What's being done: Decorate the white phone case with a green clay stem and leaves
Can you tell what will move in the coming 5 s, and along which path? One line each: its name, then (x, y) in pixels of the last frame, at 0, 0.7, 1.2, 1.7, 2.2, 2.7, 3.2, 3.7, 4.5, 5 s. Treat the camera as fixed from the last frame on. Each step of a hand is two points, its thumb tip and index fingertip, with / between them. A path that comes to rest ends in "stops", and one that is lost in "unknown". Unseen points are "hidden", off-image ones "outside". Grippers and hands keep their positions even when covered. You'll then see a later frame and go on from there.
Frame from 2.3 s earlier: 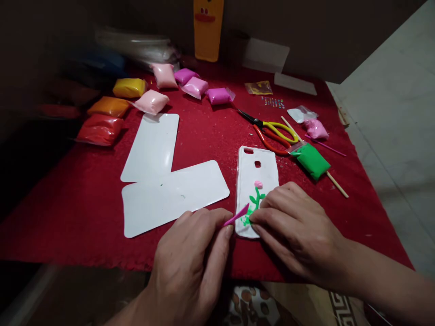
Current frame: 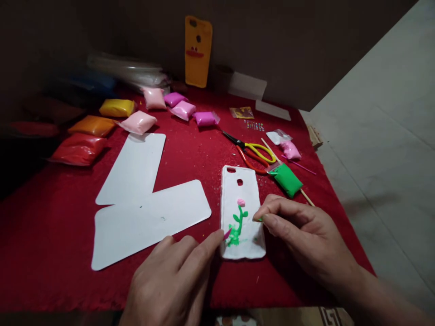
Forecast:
pink plastic sculpting tool: (227, 235) hidden hidden hidden (200, 227) (181, 198) (166, 204) stops
right hand: (262, 216)/(258, 224) (276, 196)/(267, 195) (281, 183)/(277, 184) (280, 185)/(277, 183) (288, 176)/(282, 188) (282, 179)/(279, 190) (269, 185)/(274, 198) (266, 188)/(272, 199) (270, 182)/(276, 195) (269, 181)/(272, 192)

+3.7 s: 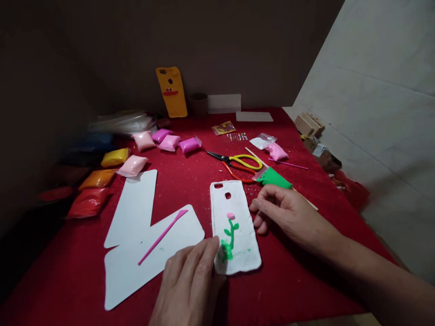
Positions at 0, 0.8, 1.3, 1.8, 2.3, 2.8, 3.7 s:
left hand: (213, 277)/(218, 241) (216, 273)/(218, 242) (212, 270)/(213, 240) (183, 265)/(193, 242) (199, 202)/(202, 207) (199, 206)/(201, 212) (196, 201)/(196, 211)
right hand: (250, 200)/(259, 210) (250, 195)/(262, 205) (250, 193)/(258, 202) (249, 191)/(255, 202) (247, 194)/(254, 202) stops

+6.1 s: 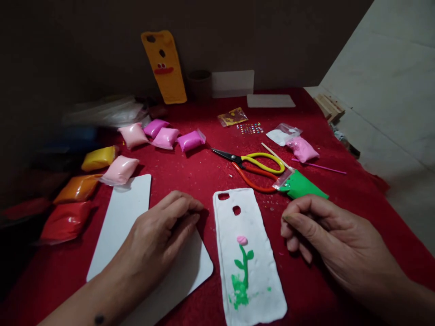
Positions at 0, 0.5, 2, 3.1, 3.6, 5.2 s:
bag of green clay: (301, 187) (301, 187) (300, 203) hidden outside outside
left hand: (198, 215)/(204, 215) (201, 217)/(205, 217) (196, 223)/(200, 204) unknown
right hand: (283, 211)/(284, 227) (281, 207)/(286, 225) (313, 194)/(305, 198) unknown

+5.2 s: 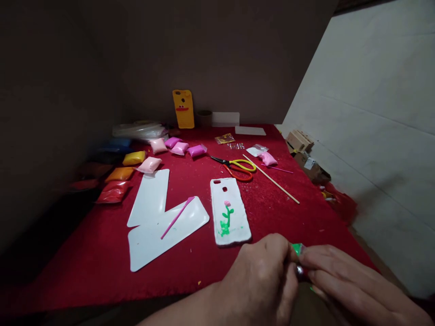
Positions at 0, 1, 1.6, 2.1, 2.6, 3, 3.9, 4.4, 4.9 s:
bag of green clay: (298, 256) (297, 251) (297, 245) (296, 245) (292, 242) (291, 241) (284, 245) (290, 254) (289, 256)
left hand: (292, 268)/(293, 275) (287, 249)/(287, 257) (288, 246)/(291, 255) (289, 246)/(293, 256) (283, 240)/(286, 250) (284, 237)/(283, 246) (288, 250)/(286, 253) (280, 233)/(278, 249) (279, 239)/(279, 254)
right hand: (330, 303)/(308, 278) (352, 304)/(310, 287) (313, 256)/(298, 253) (307, 248)/(303, 255) (306, 247)/(296, 247) (306, 261)/(289, 248) (290, 240)/(287, 246) (298, 231)/(297, 245) (292, 239)/(294, 248)

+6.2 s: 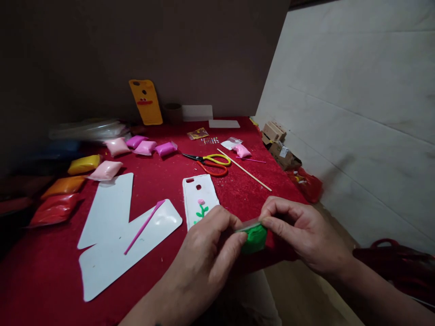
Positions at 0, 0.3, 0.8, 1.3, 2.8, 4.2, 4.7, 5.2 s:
bag of green clay: (254, 237) (252, 241) (256, 250) (250, 248) (250, 237) (255, 245) stops
left hand: (241, 229)/(239, 244) (244, 231)/(240, 246) (247, 236)/(243, 246) (245, 236)/(241, 248) (245, 237)/(243, 243) (246, 238)/(247, 254) (249, 240)/(247, 254) (249, 236)/(243, 246)
right hand: (260, 218)/(265, 232) (258, 222)/(254, 225) (257, 233)/(260, 242) (253, 234)/(258, 242) (257, 234)/(255, 239) (257, 238)/(258, 246) (260, 235)/(267, 245) (256, 230)/(262, 239)

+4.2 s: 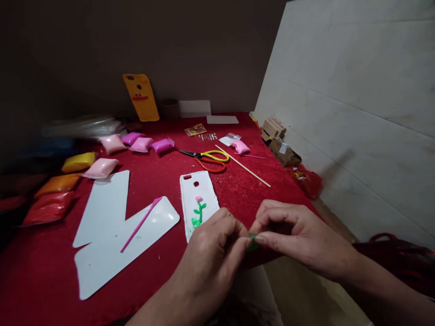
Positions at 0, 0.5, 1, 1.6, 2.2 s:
bag of green clay: (253, 242) (253, 242) (250, 243) (247, 244) (267, 236)
left hand: (244, 235)/(244, 251) (246, 237)/(245, 251) (247, 233)/(241, 243) (240, 234)/(241, 248) (242, 225)/(238, 216)
right hand: (255, 235)/(256, 242) (258, 232)/(265, 242) (254, 226)/(260, 236) (251, 231)/(256, 239) (249, 199)/(252, 207)

